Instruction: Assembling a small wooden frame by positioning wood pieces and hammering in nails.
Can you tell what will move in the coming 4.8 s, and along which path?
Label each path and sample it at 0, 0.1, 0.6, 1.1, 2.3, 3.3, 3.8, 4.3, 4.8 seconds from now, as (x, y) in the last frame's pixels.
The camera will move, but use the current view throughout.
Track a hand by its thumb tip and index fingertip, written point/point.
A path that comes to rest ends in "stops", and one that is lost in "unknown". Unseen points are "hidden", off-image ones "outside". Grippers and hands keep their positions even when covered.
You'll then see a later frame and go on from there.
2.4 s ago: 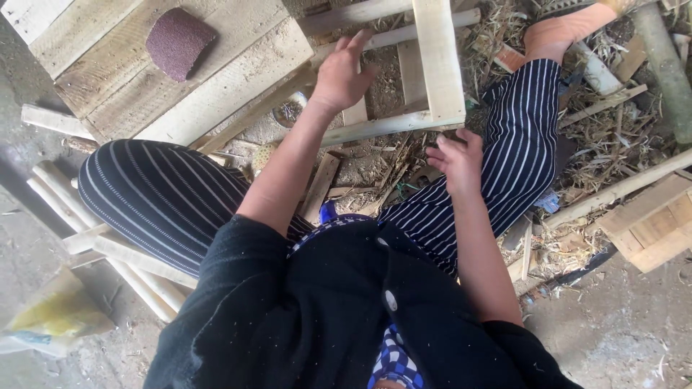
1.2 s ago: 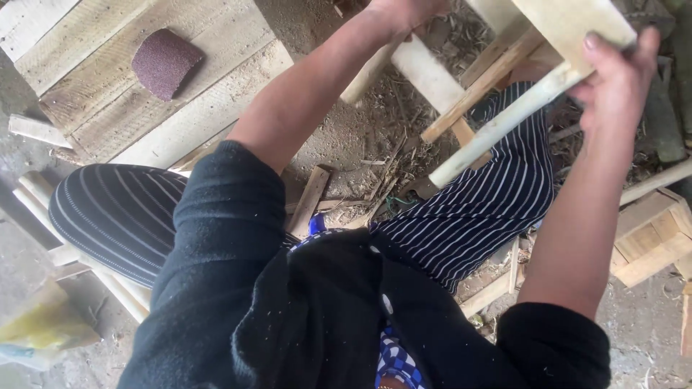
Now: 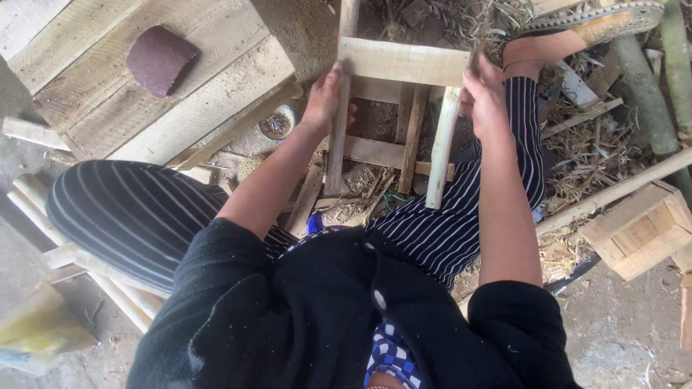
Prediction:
small wooden stool frame: (398, 108) (401, 109) (402, 110) (409, 96) (390, 102) stops
short brown wooden stick: (403, 113) (403, 113) (403, 113) (403, 113) (403, 113) (403, 113) (386, 68) (351, 60) (331, 49)
left hand: (339, 63)/(339, 81) (340, 63)/(336, 79) (340, 61)/(354, 78) (336, 61)/(358, 72) (325, 79)/(334, 75) (320, 76)/(340, 83) (319, 72)/(334, 77) (321, 80)/(341, 80) (326, 75)/(326, 76)
right hand: (465, 71)/(471, 49) (465, 78)/(474, 54) (437, 119)/(466, 92) (451, 97)/(472, 51) (430, 113)/(464, 76) (382, 136)/(385, 114) (380, 128)/(374, 111) (371, 121)/(369, 120) (363, 99)/(363, 97)

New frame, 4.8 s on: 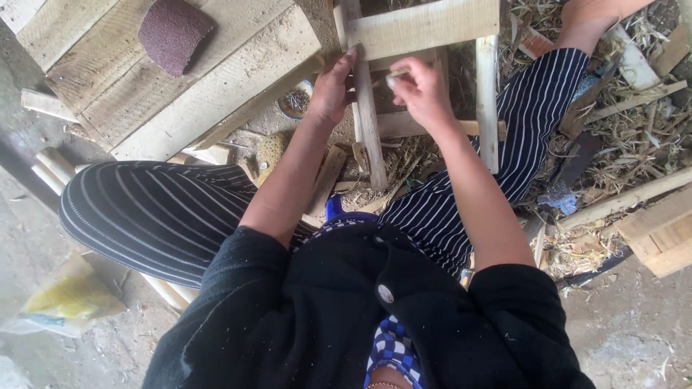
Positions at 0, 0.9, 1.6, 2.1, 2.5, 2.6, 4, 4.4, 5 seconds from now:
small wooden stool frame: (424, 78) (422, 73) (415, 73) (409, 69) (416, 71) (418, 71) (424, 68) (417, 70) (414, 69)
short brown wooden stick: (395, 82) (378, 68) (378, 73) hidden hidden hidden hidden hidden hidden
left hand: (351, 51)/(351, 51) (356, 58)/(362, 60) (348, 57)/(343, 55) (336, 55)/(341, 52) (350, 53)/(362, 50) (352, 52)/(366, 51) (350, 50)/(363, 51) (344, 57)/(356, 54) (340, 54)/(350, 53)
right hand: (391, 80)/(391, 77) (383, 79)/(379, 77) (387, 76)/(386, 79) (380, 75)/(375, 78) (390, 78)/(384, 81) (393, 79)/(382, 76) (363, 66)/(356, 65) (356, 68)/(350, 66) (380, 72)/(381, 58)

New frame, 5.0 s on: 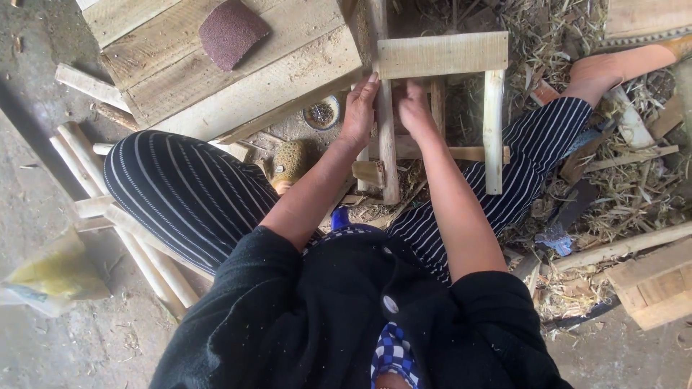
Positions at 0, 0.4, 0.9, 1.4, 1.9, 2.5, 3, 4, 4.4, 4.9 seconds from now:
left hand: (373, 76)/(381, 76) (380, 84)/(386, 72) (326, 117)/(336, 131) (322, 123)/(310, 111) (318, 120)/(319, 120) (312, 119)/(320, 107) (331, 115)/(325, 124) (326, 105)/(326, 122) (322, 118)/(328, 122) (328, 117)/(327, 116)
right hand: (404, 98)/(406, 86) (409, 73)/(414, 92) (417, 119)/(427, 101) (440, 221)/(446, 210) (440, 214)/(447, 204) stops

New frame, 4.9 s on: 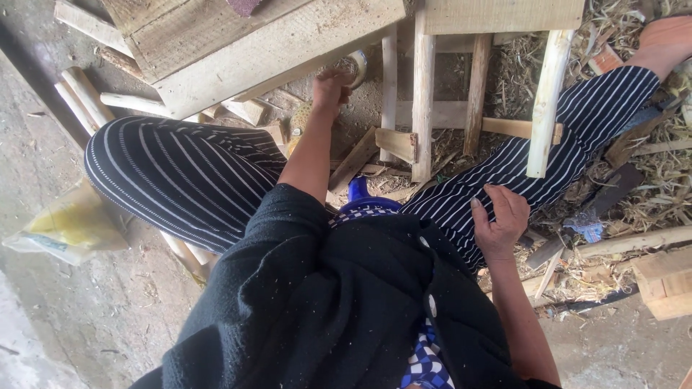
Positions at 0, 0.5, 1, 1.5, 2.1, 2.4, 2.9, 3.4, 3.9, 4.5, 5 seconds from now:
small blue-rimmed bowl of nails: (350, 68) (350, 68) (350, 68) (350, 68) (350, 68) (350, 68) (350, 68) (350, 68) (351, 78) (403, 101) (498, 139)
small metal nail: hidden hidden hidden hidden hidden hidden (427, 140) (483, 187) (489, 179) (491, 164) (514, 135)
left hand: (351, 76)/(350, 75) (345, 74)/(348, 71) (345, 72)/(344, 66) (336, 78)/(336, 64) (374, 74)/(372, 65) (400, 84)/(404, 77) (416, 122)/(418, 107) (336, 82)/(332, 85) (339, 91)/(335, 84) (377, 111)/(375, 83) (466, 138)/(481, 103)
right hand: (475, 197)/(485, 188) (474, 197)/(484, 188) (475, 198)/(485, 189) (474, 198)/(484, 189) (477, 199)/(483, 189) (475, 166)/(475, 160) (435, 144)/(436, 144) (483, 184)/(485, 189) (486, 179)/(487, 184) (492, 163)/(497, 167) (509, 162)/(521, 118)

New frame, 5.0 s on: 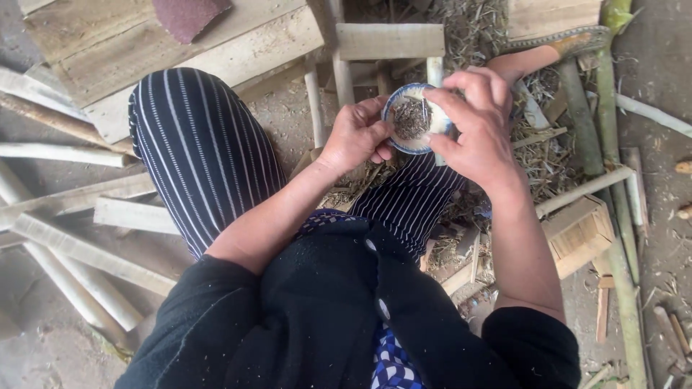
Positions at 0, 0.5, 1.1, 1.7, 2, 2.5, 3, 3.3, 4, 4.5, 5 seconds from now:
small blue-rimmed bowl of nails: (415, 118) (438, 111) (450, 98) (446, 87) (449, 87) (444, 89) (439, 102) (440, 107) (445, 99) (451, 101) (454, 101)
small metal nail: (425, 110) (444, 105) (467, 99) (461, 98) (458, 98) hidden hidden hidden (463, 101) (471, 105) hidden
left hand: (393, 121)/(397, 97) (413, 123)/(425, 97) (418, 114)/(429, 92) (417, 109)/(425, 83) (419, 109)/(424, 83) (415, 112)/(422, 85) (410, 123)/(427, 96) (411, 124)/(422, 92) (412, 119)/(425, 98) (413, 123)/(419, 97) (414, 124)/(422, 96)
right hand: (426, 133)/(427, 96) (440, 132)/(442, 112) (463, 99)/(460, 95) (451, 119)/(449, 118) (459, 99)/(455, 95) (449, 95)/(449, 98) (441, 117)/(441, 118) (435, 114)/(436, 119) (456, 107)/(459, 108) (466, 116)/(474, 114) (473, 106)/(456, 100)

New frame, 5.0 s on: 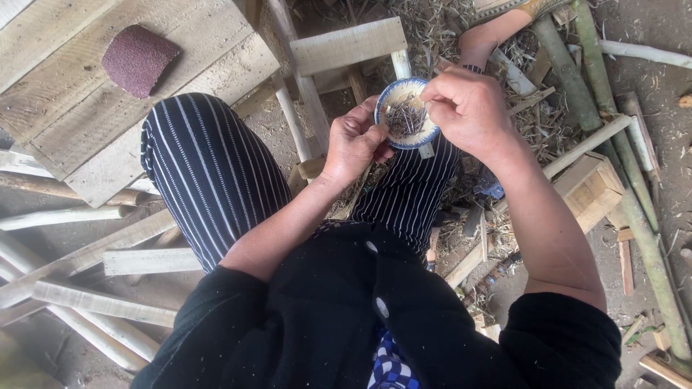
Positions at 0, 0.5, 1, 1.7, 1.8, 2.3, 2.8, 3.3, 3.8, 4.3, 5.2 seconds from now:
right hand: (439, 102)/(420, 100) (419, 107)/(415, 121) (411, 105)/(413, 118) (417, 103)/(421, 120) (416, 104)/(419, 119) (404, 110)/(411, 111) (425, 107)/(416, 100) (413, 119)/(397, 109) (416, 110)/(407, 110) (407, 102)/(397, 94) (399, 115)/(391, 107)

